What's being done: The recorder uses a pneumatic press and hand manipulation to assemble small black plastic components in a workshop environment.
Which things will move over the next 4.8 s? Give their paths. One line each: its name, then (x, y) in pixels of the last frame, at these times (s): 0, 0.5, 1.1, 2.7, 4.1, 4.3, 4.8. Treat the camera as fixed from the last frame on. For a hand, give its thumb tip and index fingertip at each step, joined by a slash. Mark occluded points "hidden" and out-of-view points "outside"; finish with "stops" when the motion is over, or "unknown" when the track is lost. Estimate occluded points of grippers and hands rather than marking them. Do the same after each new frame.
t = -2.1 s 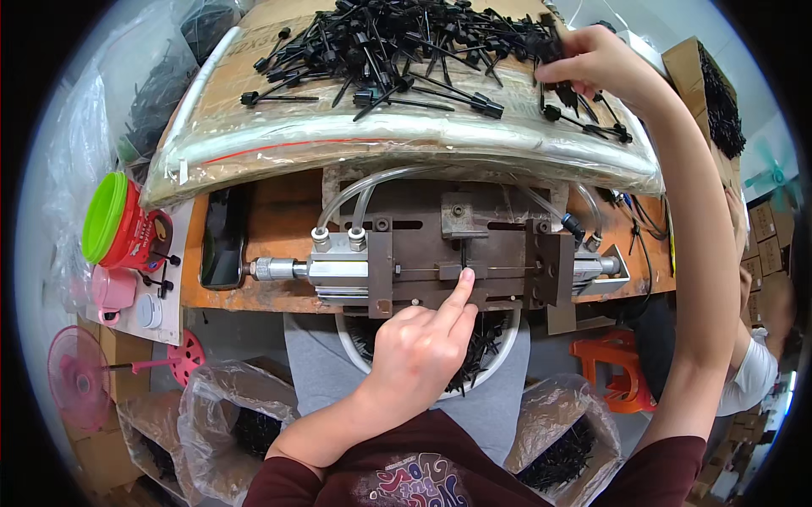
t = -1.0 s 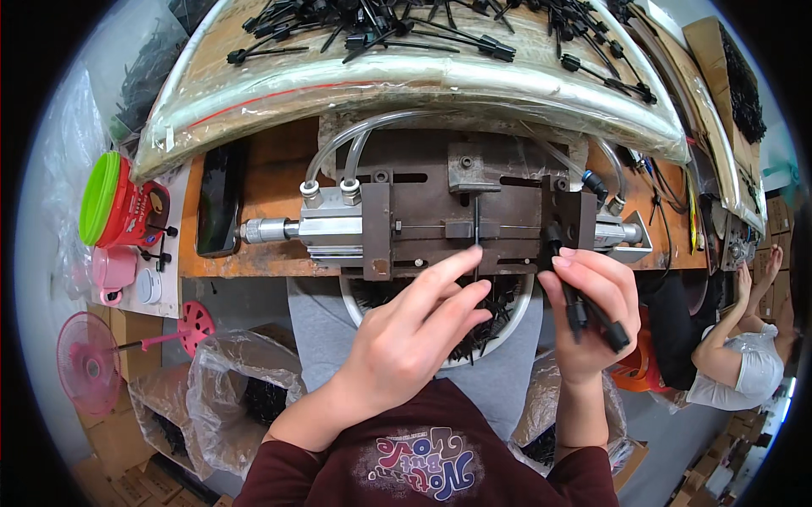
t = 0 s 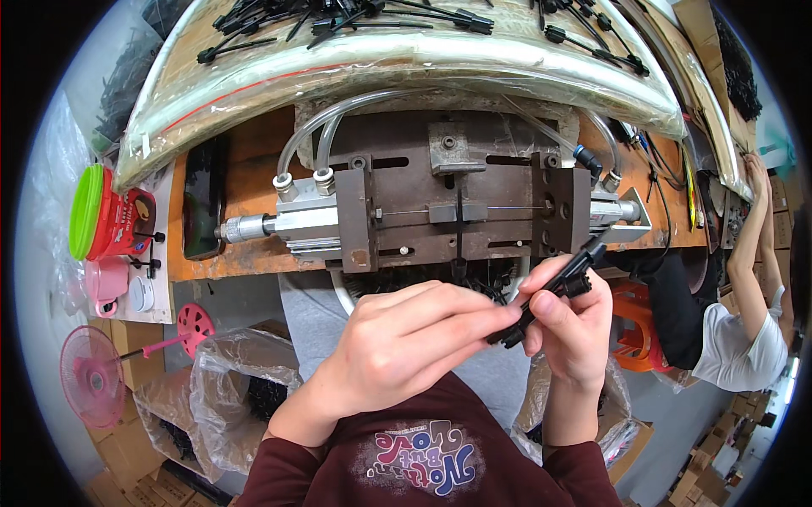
bunch of black plastic stems: (556, 289) (556, 286) (558, 291) (571, 335) (572, 319) (569, 325) (556, 312)
black plastic stem with cap: hidden (495, 349) (491, 352) (462, 208) hidden hidden hidden
left hand: (482, 350)/(505, 319) (470, 379)/(489, 361) (471, 380)/(482, 360) (475, 308)/(477, 266) (460, 293)/(460, 268) (462, 285)/(463, 261) (464, 291)/(466, 260)
right hand: (534, 299)/(528, 275) (553, 278)/(531, 271) (541, 291)/(532, 282) (546, 317)/(557, 294) (544, 292)/(560, 283) (541, 297)/(561, 286) (534, 297)/(543, 293)

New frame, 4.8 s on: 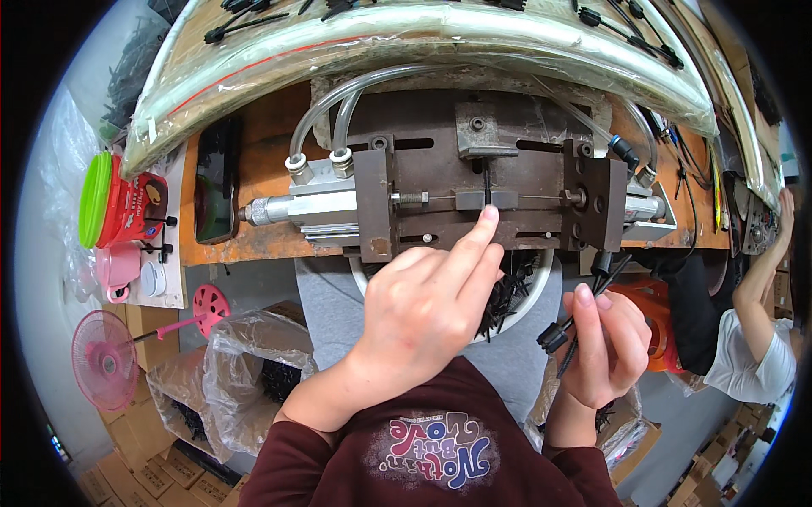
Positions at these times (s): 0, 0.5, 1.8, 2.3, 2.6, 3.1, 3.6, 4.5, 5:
bunch of black plastic stems: (584, 312) (580, 295) hidden hidden hidden hidden hidden hidden hidden
bunch of black plastic stems: hidden hidden hidden hidden hidden (622, 23) (634, 24) (629, 56) (709, 162)
black plastic stem with cap: hidden hidden (555, 301) (553, 292) (480, 191) (482, 184) (486, 183) hidden hidden
left hand: (489, 284)/(493, 251) (489, 305)/(501, 269) (503, 377)/(525, 354) (503, 372)/(518, 351) (480, 290)/(479, 263) (484, 276)/(485, 250) (480, 274)/(485, 252) (501, 286)/(477, 156) (485, 323)/(487, 295)
right hand: (561, 294)/(572, 291) (548, 292)/(577, 276) (580, 273)/(546, 272) (565, 271)/(540, 264) (674, 99)/(683, 80) (620, 30)/outside (641, 41)/(656, 34) (664, 78)/(655, 30) (667, 164)/(682, 138)

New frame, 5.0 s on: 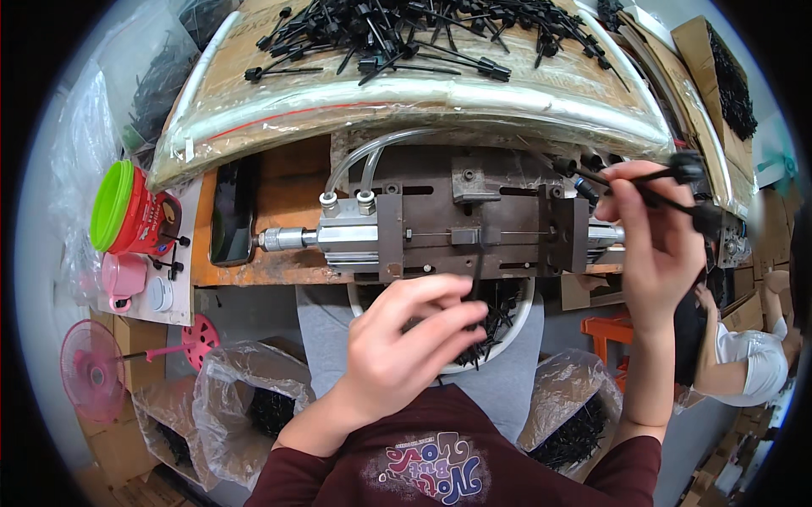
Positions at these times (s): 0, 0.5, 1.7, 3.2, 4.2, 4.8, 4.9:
bunch of black plastic stems: (650, 188) (612, 258) (603, 260) (622, 291) (494, 368) (507, 359) (509, 358)
black plastic stem with cap: (478, 264) (476, 226) (476, 229) hidden hidden hidden hidden
black plastic stem with cap: hidden hidden hidden (476, 221) (472, 255) (478, 237) (478, 228)
left hand: (476, 335)/(477, 308) (474, 299)/(479, 278) (470, 303)/(475, 282) (471, 297)/(478, 276) (466, 327)/(473, 290) (463, 307)/(472, 283) (466, 301)/(469, 282)
right hand: (615, 196)/(626, 173) (619, 257)/(610, 243) (612, 260)/(603, 247) (615, 278)/(606, 252) (478, 341)/(470, 319) (454, 356)/(450, 341) (456, 355)/(451, 339)

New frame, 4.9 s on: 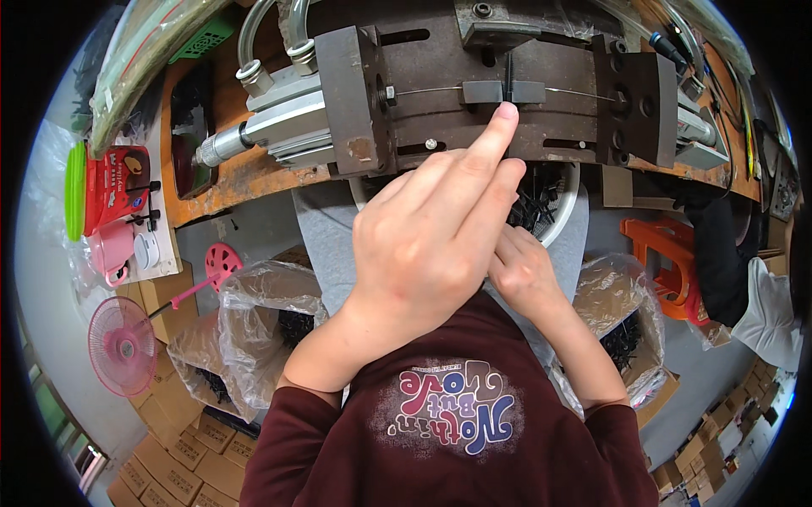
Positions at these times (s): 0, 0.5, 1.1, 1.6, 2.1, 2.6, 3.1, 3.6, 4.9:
bunch of black plastic stems: (555, 276) (567, 267) (593, 255) hidden hidden hidden hidden hidden hidden
black plastic stem with cap: (509, 89) (503, 78) (502, 122) hidden hidden hidden hidden hidden hidden
black plastic stem with cap: hidden hidden (520, 281) (526, 295) (538, 282) (524, 274) (470, 262) (458, 252) (431, 301)
black plastic stem with cap: hidden hidden hidden (625, 249) (655, 235) (611, 246) (506, 93) (507, 87) hidden
left hand: (496, 194)/(500, 167) (506, 182)/(505, 161) (523, 295)/(525, 275) (521, 295)/(529, 303) (520, 302)/(530, 303) (512, 314)/(514, 302) (474, 310)/(460, 299) (468, 299)/(456, 286) (391, 294)/(403, 274)
right hand: (486, 260)/(479, 240) (538, 240)/(541, 228) (582, 235)/(576, 232) (570, 239)/(571, 238) (729, 257)/(638, 192) (556, 324)/(603, 276) (503, 185)/(516, 161) (508, 183)/(517, 160) (474, 265)/(480, 229)

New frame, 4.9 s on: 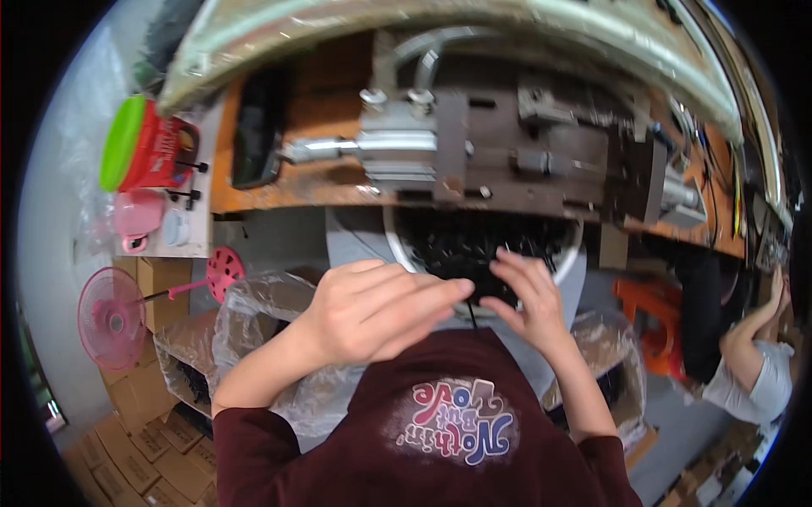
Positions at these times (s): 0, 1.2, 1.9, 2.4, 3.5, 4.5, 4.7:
black plastic stem with cap: (471, 312) hidden hidden hidden hidden (549, 150) (547, 156)
left hand: (434, 304)/(457, 285) (390, 237)/(385, 217) (452, 317)/(481, 310) (450, 311)/(479, 300) (476, 298)/(505, 282) (538, 244)/(548, 219) (538, 242)/(546, 220)
right hand: (487, 301)/(499, 269) (489, 299)/(504, 236) outside outside outside (616, 13)/outside (627, 19)/outside

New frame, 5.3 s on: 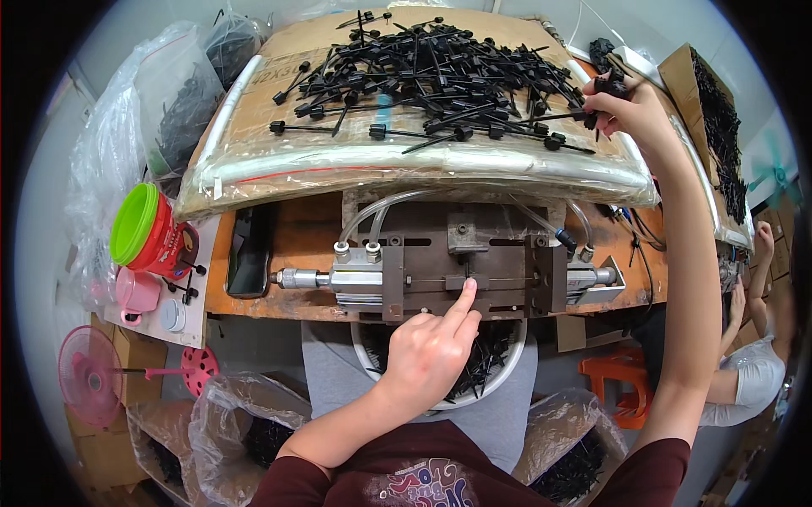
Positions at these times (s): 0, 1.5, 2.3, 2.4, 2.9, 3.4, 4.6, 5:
bunch of black plastic stems: (606, 96) (525, 370) (506, 364) (520, 363) (534, 366) (518, 366) (517, 367) (536, 345)
black plastic stem with cap: hidden (498, 350) (483, 302) (473, 294) (468, 277) (468, 295) hidden hidden
left hand: (468, 336)/(469, 320) (492, 384)/(494, 351) (467, 366)/(474, 345) (466, 356)/(474, 333) (466, 338)/(471, 318) (498, 394)/(506, 355) (501, 406)/(510, 364) (483, 390)/(487, 350)
right hand: (589, 95)/(587, 93) (498, 349)/(495, 317) (478, 356)/(481, 331) (492, 348)/(500, 329) (516, 355)/(521, 333) (507, 356)/(508, 327) (494, 358)/(497, 329) (513, 347)/(509, 323)

